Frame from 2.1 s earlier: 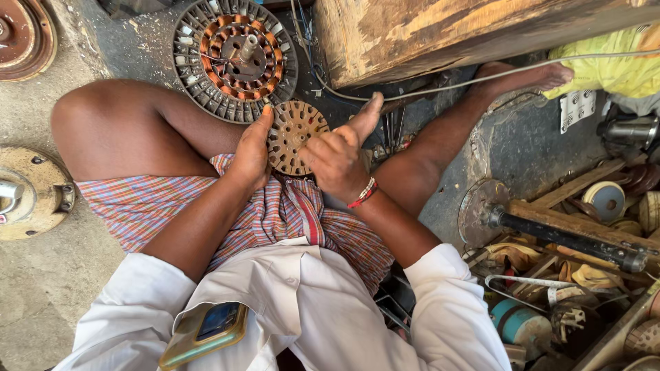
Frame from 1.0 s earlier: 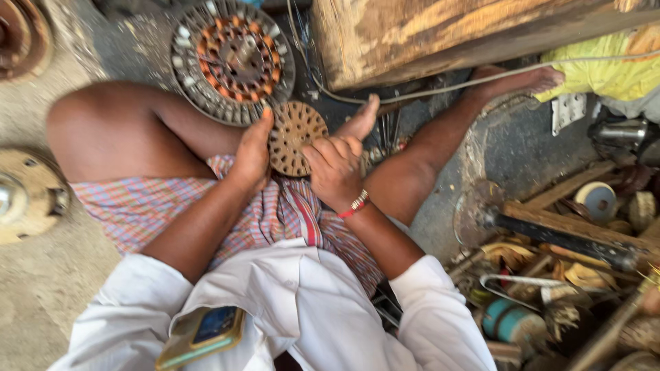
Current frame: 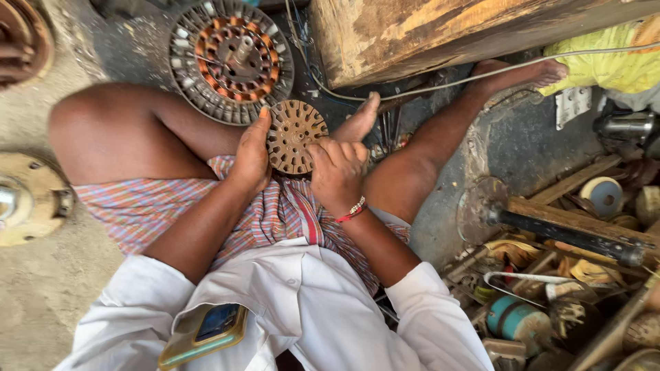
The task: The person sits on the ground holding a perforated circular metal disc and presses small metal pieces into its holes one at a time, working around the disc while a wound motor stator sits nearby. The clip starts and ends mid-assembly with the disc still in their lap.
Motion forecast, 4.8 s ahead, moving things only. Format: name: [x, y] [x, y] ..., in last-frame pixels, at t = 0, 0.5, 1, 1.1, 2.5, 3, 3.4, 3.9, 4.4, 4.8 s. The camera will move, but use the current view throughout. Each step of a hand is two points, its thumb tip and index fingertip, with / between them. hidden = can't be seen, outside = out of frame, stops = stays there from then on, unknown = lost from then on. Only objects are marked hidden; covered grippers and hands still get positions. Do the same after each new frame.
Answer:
perforated rusty metal disc: [295, 136] [298, 137] [298, 137] [301, 138] [310, 130] [308, 129] [308, 132] [299, 130] [303, 135] [294, 141]
left hand: [263, 106]/[288, 110] [268, 106]/[292, 110] [268, 107]/[293, 110] [269, 107]/[294, 112] [286, 97]/[308, 102] [280, 96]/[303, 100] [285, 101]/[306, 106] [269, 102]/[296, 108] [275, 109]/[300, 111] [261, 115]/[286, 115]
right hand: [310, 155]/[302, 144] [306, 154]/[298, 144] [309, 155]/[303, 145] [310, 156]/[303, 146] [325, 146]/[317, 135] [319, 147]/[310, 133] [315, 150]/[308, 136] [312, 149]/[303, 138] [312, 154]/[304, 140] [305, 167]/[298, 155]

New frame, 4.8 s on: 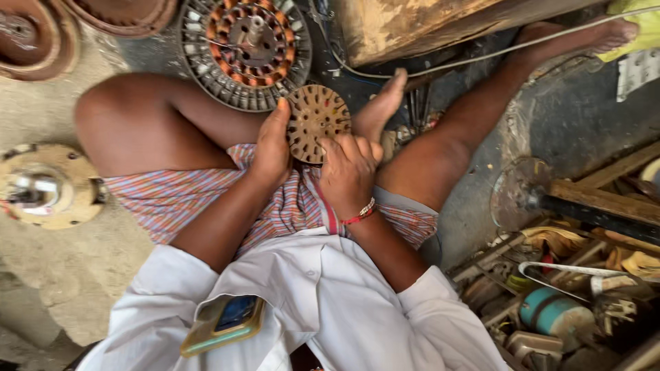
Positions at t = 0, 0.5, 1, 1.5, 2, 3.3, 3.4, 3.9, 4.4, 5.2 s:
left hand: [280, 98]/[307, 97] [282, 100]/[307, 99] [282, 100]/[307, 99] [284, 109]/[308, 104] [290, 108]/[312, 106] [287, 109]/[307, 106] [286, 109]/[308, 107] [289, 108]/[308, 106] [286, 106]/[308, 104] [278, 106]/[300, 107]
right hand: [325, 151]/[319, 139] [324, 152]/[319, 138] [318, 144]/[316, 130] [318, 145]/[314, 130] [317, 147]/[315, 133] [313, 144]/[312, 135] [313, 146]/[312, 136] [318, 151]/[313, 137] [315, 145]/[313, 136] [318, 151]/[308, 143]

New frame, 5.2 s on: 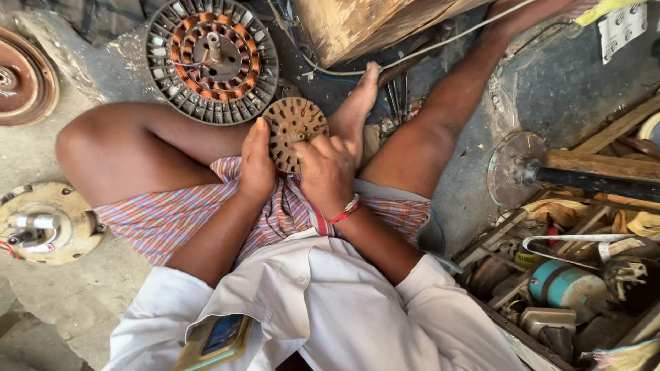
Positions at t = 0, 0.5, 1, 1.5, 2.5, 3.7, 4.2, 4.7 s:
perforated rusty metal disc: [294, 134] [297, 135] [296, 136] [296, 134] [316, 134] [291, 142] [296, 138] [303, 127]
left hand: [259, 116]/[281, 114] [264, 119]/[287, 116] [262, 118]/[285, 115] [262, 118]/[284, 114] [265, 112]/[298, 104] [267, 97]/[290, 112] [278, 91]/[304, 110] [283, 90]/[309, 104]
right hand: [303, 155]/[292, 148] [315, 151]/[309, 142] [301, 154]/[293, 149] [308, 151]/[299, 145] [371, 128]/[368, 124] [320, 153]/[312, 150] [325, 145]/[317, 138] [332, 132]/[324, 123]

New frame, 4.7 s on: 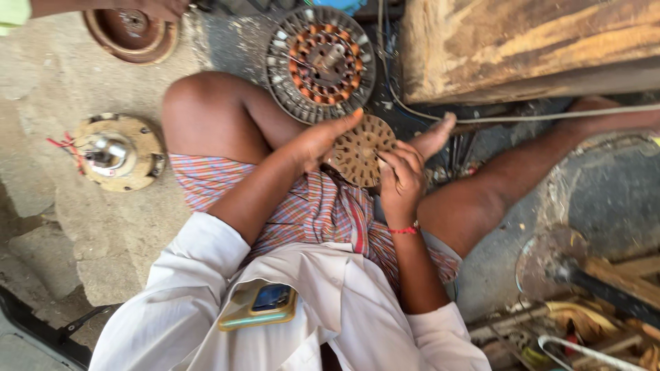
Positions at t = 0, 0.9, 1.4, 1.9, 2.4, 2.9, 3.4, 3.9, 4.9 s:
left hand: [358, 111]/[373, 131] [342, 138]/[355, 130] [333, 139]/[345, 135] [336, 143]/[348, 138] [335, 142]/[346, 137] [337, 140]/[350, 134] [338, 139]/[350, 133] stops
right hand: [386, 164]/[383, 153] [378, 172]/[379, 163] [365, 172]/[358, 164] [367, 173]/[359, 164] [370, 170]/[363, 165] [365, 173]/[360, 166] [365, 168]/[359, 164] [366, 172]/[359, 164] [369, 174]/[363, 164]

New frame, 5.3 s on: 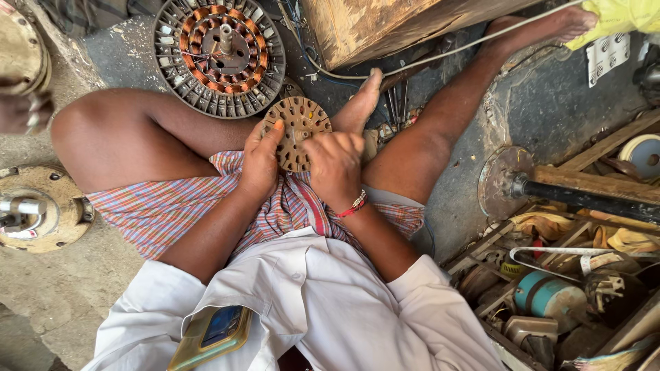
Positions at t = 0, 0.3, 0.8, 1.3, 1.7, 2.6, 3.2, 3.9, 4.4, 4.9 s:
perforated rusty metal disc: [297, 134] [295, 134] [295, 135] [293, 134] [293, 131] [291, 130] [289, 131] [289, 128] [285, 127] [284, 126]
left hand: [277, 124]/[287, 118] [275, 123]/[286, 114] [277, 122]/[288, 117] [272, 121]/[285, 115] [273, 122]/[284, 114] [272, 118]/[282, 112] [270, 119]/[281, 112] [270, 121]/[279, 111] [268, 115]/[277, 106] [263, 114]/[274, 106]
right hand: [315, 149]/[306, 142] [319, 140]/[310, 136] [313, 149]/[302, 142] [317, 143]/[307, 139] [316, 144]/[306, 139] [311, 141]/[303, 138] [312, 144]/[302, 137] [309, 140]/[302, 134] [306, 138]/[298, 132] [315, 128]/[306, 123]

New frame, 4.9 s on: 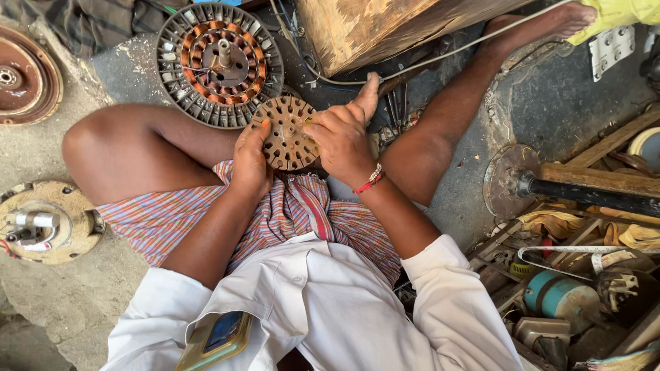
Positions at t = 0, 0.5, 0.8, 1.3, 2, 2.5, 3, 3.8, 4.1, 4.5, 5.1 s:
perforated rusty metal disc: [286, 133] [291, 136] [294, 136] stops
left hand: [265, 122]/[275, 114] [272, 125]/[282, 119] [276, 128]/[284, 120] [275, 125]/[285, 119] [278, 126]/[288, 117] [280, 125]/[289, 119] stops
right hand: [316, 134]/[306, 130] [312, 144]/[305, 142] [306, 152]/[299, 146] [306, 153]/[301, 149] [311, 155]/[302, 145] [302, 153]/[296, 141] [303, 156]/[298, 145] [306, 157]/[299, 148] [308, 154]/[301, 146] [309, 161]/[302, 152] [306, 169]/[301, 160]

